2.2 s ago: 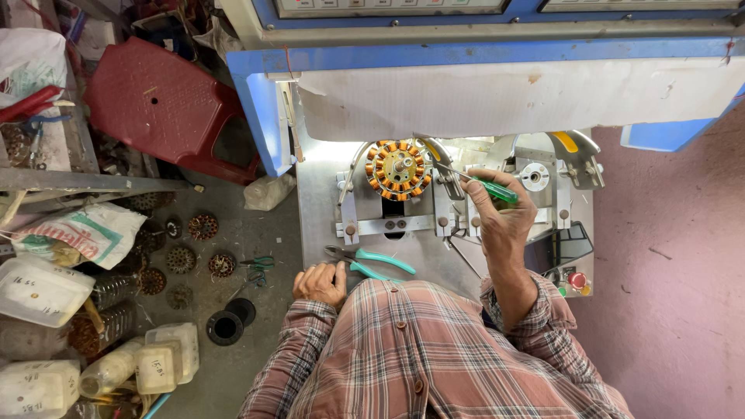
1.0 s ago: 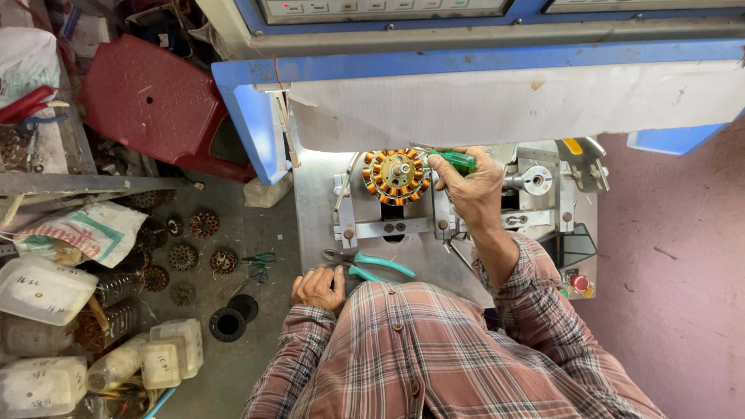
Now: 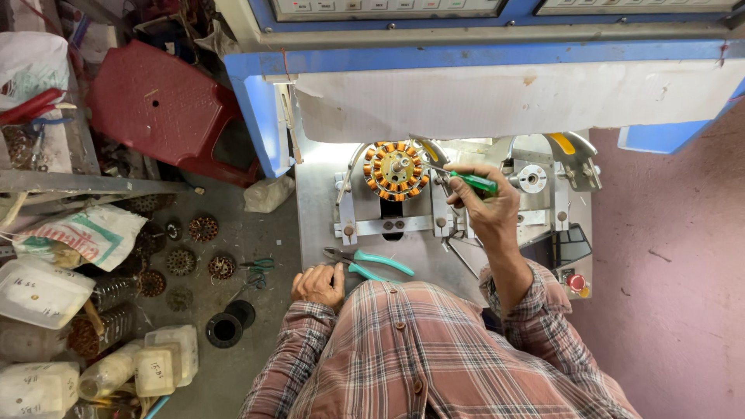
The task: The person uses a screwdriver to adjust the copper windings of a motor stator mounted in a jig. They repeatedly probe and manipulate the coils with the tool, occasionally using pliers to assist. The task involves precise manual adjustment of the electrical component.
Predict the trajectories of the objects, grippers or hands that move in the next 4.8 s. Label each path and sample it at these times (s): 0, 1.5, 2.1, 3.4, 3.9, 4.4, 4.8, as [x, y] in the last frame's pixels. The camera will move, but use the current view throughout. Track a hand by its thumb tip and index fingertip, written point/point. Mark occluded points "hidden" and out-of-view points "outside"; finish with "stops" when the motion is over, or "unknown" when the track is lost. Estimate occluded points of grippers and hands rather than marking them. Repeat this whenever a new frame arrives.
green-handled screwdriver: [466, 179] [492, 201] [484, 173] [451, 146] [479, 195] [452, 231] [455, 225]
left hand: [339, 266]/[331, 280] [336, 250]/[329, 265] stops
right hand: [453, 181]/[456, 169] [482, 207]/[482, 195] [472, 177]/[473, 164] [437, 149]/[438, 158] [468, 199]/[468, 185] [439, 240]/[439, 228] [443, 234]/[442, 222]

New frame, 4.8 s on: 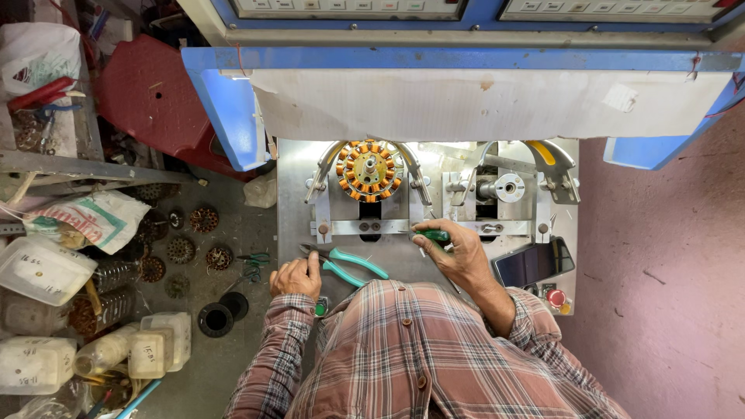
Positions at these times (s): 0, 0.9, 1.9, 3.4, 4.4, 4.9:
green-handled screwdriver: [428, 234] [428, 226] [428, 218] [428, 215] [430, 225] [420, 226]
right hand: [416, 242]/[417, 230] [416, 234]/[418, 221] [417, 225]/[418, 212] [419, 222]/[421, 208] [418, 229]/[425, 216] [409, 229]/[416, 216]

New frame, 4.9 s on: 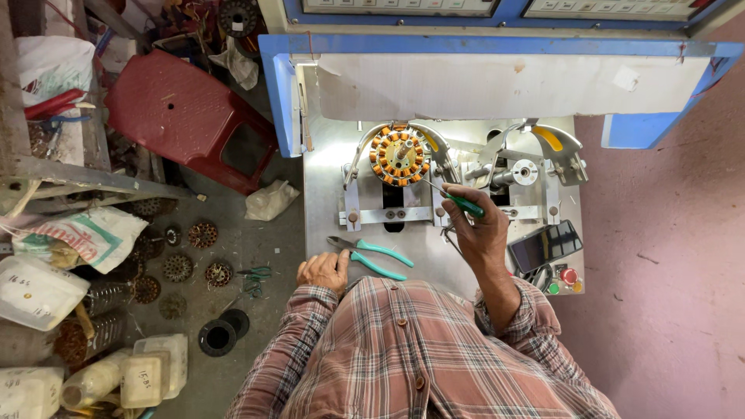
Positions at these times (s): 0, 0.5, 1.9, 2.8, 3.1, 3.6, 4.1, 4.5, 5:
green-handled screwdriver: [455, 199] [463, 171] [437, 145] [468, 160] [473, 173] [474, 184] [470, 183] [466, 189] [462, 193]
right hand: [445, 203]/[451, 190] [454, 173]/[458, 161] [428, 146]/[427, 139] [460, 161]/[461, 156] [463, 176]/[466, 170] [466, 189]/[467, 178] [461, 188]/[462, 178] [458, 192]/[458, 183] [454, 199]/[452, 186]

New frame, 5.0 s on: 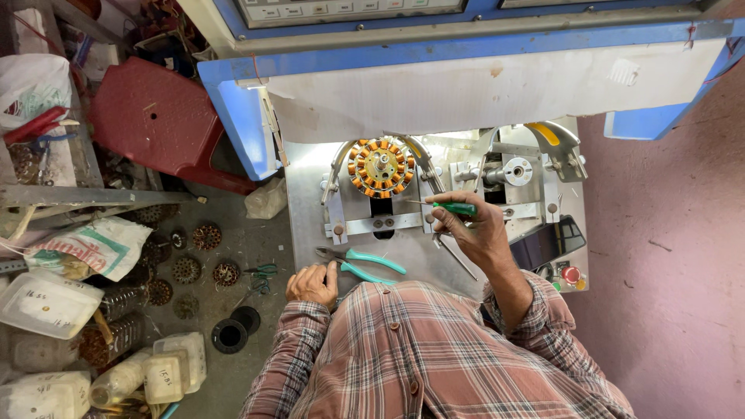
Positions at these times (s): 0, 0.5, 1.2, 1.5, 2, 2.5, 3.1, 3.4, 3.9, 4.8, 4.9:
green-handled screwdriver: [443, 206] [435, 214] [421, 237] [421, 237] [418, 238] [419, 238] [419, 242] [422, 242] [420, 236] [430, 221] [438, 216]
right hand: [435, 212]/[433, 199] [426, 221]/[423, 210] [412, 247]/[411, 233] [411, 245]/[411, 232] [410, 247]/[410, 233] [410, 248]/[409, 234] [409, 254]/[411, 239] [414, 254]/[419, 239] [415, 251]/[425, 234] [418, 230]/[424, 221] [423, 222]/[427, 213]

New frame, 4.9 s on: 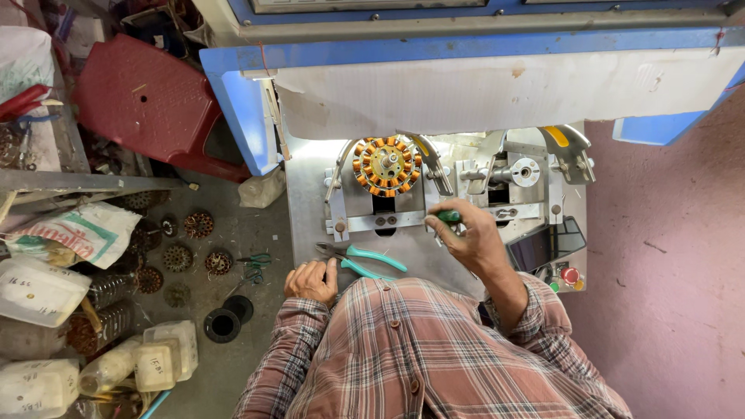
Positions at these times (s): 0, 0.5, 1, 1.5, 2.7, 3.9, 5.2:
green-handled screwdriver: [443, 215] [451, 182] [450, 171] [448, 170] [440, 196] [399, 217] [384, 205]
right hand: [428, 222]/[432, 212] [438, 180]/[440, 168] [434, 168]/[441, 154] [430, 167]/[434, 157] [423, 200]/[429, 192] [390, 219]/[387, 205] [378, 203]/[372, 194]

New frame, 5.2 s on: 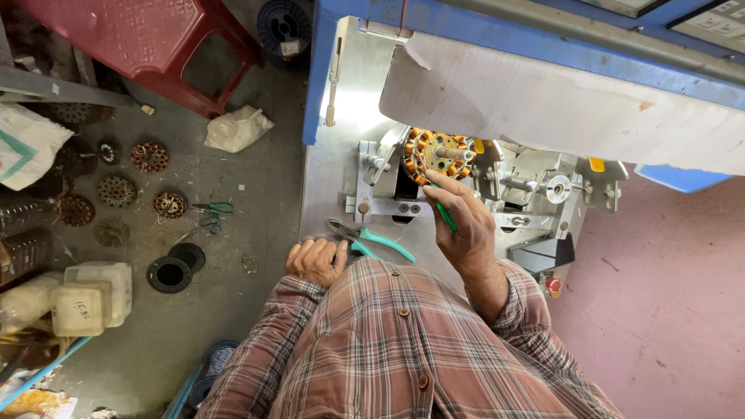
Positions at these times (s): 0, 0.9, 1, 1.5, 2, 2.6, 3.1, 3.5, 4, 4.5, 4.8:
green-handled screwdriver: [438, 201] [461, 237] [463, 237] [472, 239] [470, 235] [470, 230] [472, 226] [472, 226] [477, 235] [495, 265] [514, 283]
left hand: [344, 242]/[329, 260] [341, 238]/[327, 252] [339, 237]/[326, 252] [337, 235]/[326, 248] [338, 236]/[328, 248] [338, 236]/[327, 249] [338, 235]/[327, 250] [337, 235]/[326, 250] [338, 231]/[327, 244] stops
right hand: [428, 197]/[430, 187] [451, 235]/[456, 224] [451, 237]/[458, 226] [459, 239]/[466, 229] [456, 234]/[465, 223] [456, 231]/[466, 220] [459, 226]/[468, 215] [458, 226]/[468, 215] [462, 236]/[473, 225] [481, 262]/[493, 252] [500, 280]/[512, 271]

